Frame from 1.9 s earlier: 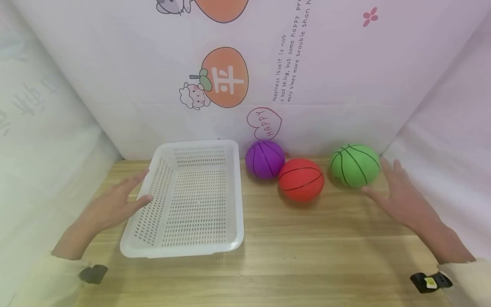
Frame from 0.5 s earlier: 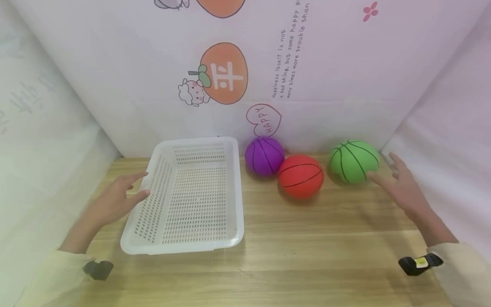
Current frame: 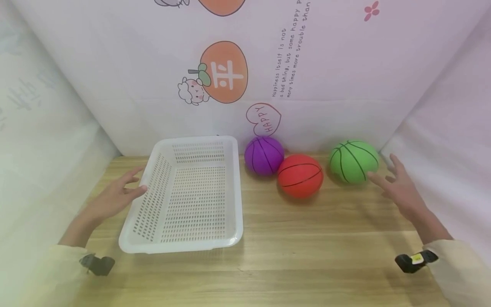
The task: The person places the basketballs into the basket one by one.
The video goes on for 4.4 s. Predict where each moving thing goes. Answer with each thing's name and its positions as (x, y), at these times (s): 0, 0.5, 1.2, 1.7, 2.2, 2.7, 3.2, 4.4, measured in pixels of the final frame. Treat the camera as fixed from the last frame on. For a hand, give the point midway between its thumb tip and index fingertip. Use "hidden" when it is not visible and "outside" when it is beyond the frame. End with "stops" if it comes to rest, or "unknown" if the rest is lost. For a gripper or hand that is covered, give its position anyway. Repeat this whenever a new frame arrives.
right hand: (387, 163) (384, 164) (382, 161) (378, 157) (375, 157) (371, 156) (370, 153) (364, 149)

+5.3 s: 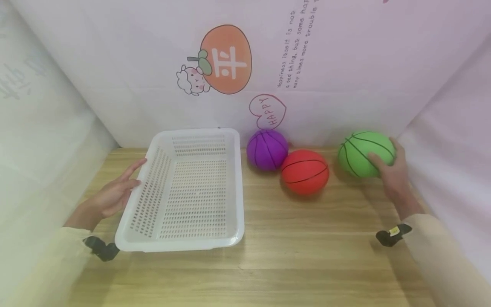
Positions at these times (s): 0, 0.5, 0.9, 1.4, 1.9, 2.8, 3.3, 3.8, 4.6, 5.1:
green basketball: (367, 154) (371, 152) (372, 152) (371, 149) (362, 148) (345, 144) (330, 144) (314, 147) (288, 155) (268, 164)
right hand: (386, 145) (392, 143) (394, 143) (393, 139) (383, 138) (367, 133) (352, 133) (335, 134) (306, 143) (284, 152)

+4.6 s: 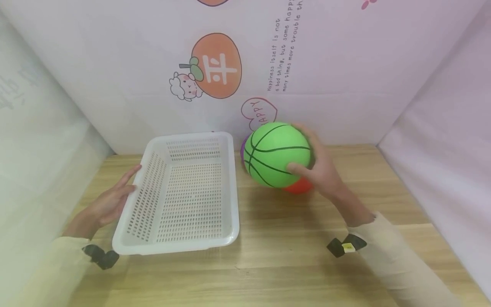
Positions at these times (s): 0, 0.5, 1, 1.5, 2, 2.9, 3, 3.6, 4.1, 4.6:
green basketball: (278, 154) (259, 163) (244, 171) (223, 177) (211, 182) (197, 200) (195, 203) (194, 209) stops
right hand: (294, 143) (274, 152) (257, 159) (236, 164) (220, 170) (196, 193) (193, 196) (192, 208) (192, 214) (193, 215)

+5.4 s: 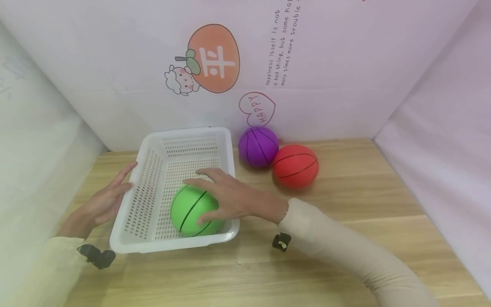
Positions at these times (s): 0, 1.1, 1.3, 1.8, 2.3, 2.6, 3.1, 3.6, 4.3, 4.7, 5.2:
right hand: (196, 203) (213, 185) (219, 181) (235, 173) (248, 168) (258, 165) (275, 165) (286, 165) (303, 165) (311, 165) (315, 169)

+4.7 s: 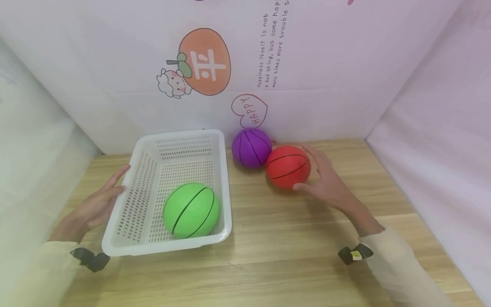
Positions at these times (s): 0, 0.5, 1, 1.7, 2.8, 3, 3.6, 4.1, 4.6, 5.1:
red basketball: (288, 167) (288, 167) (288, 167) (288, 167) (281, 165) (282, 164) (284, 165) (285, 163) (279, 156) (257, 154)
right hand: (302, 165) (306, 168) (307, 170) (305, 163) (296, 159) (296, 159) (300, 158) (302, 155) (298, 147) (279, 145)

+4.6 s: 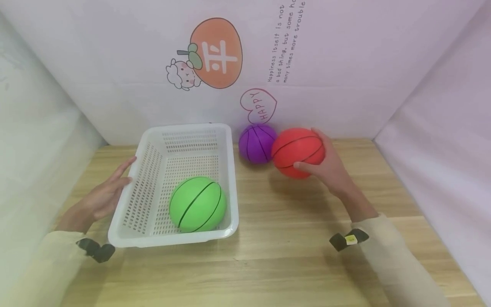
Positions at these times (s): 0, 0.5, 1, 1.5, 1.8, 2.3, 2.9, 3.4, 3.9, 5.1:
red basketball: (298, 153) (280, 150) (264, 146) (248, 142) (240, 140) (228, 140) (213, 139) (202, 147) (199, 149) (200, 161)
right hand: (309, 145) (289, 142) (272, 139) (256, 133) (247, 132) (235, 131) (218, 131) (205, 143) (200, 146) (198, 157)

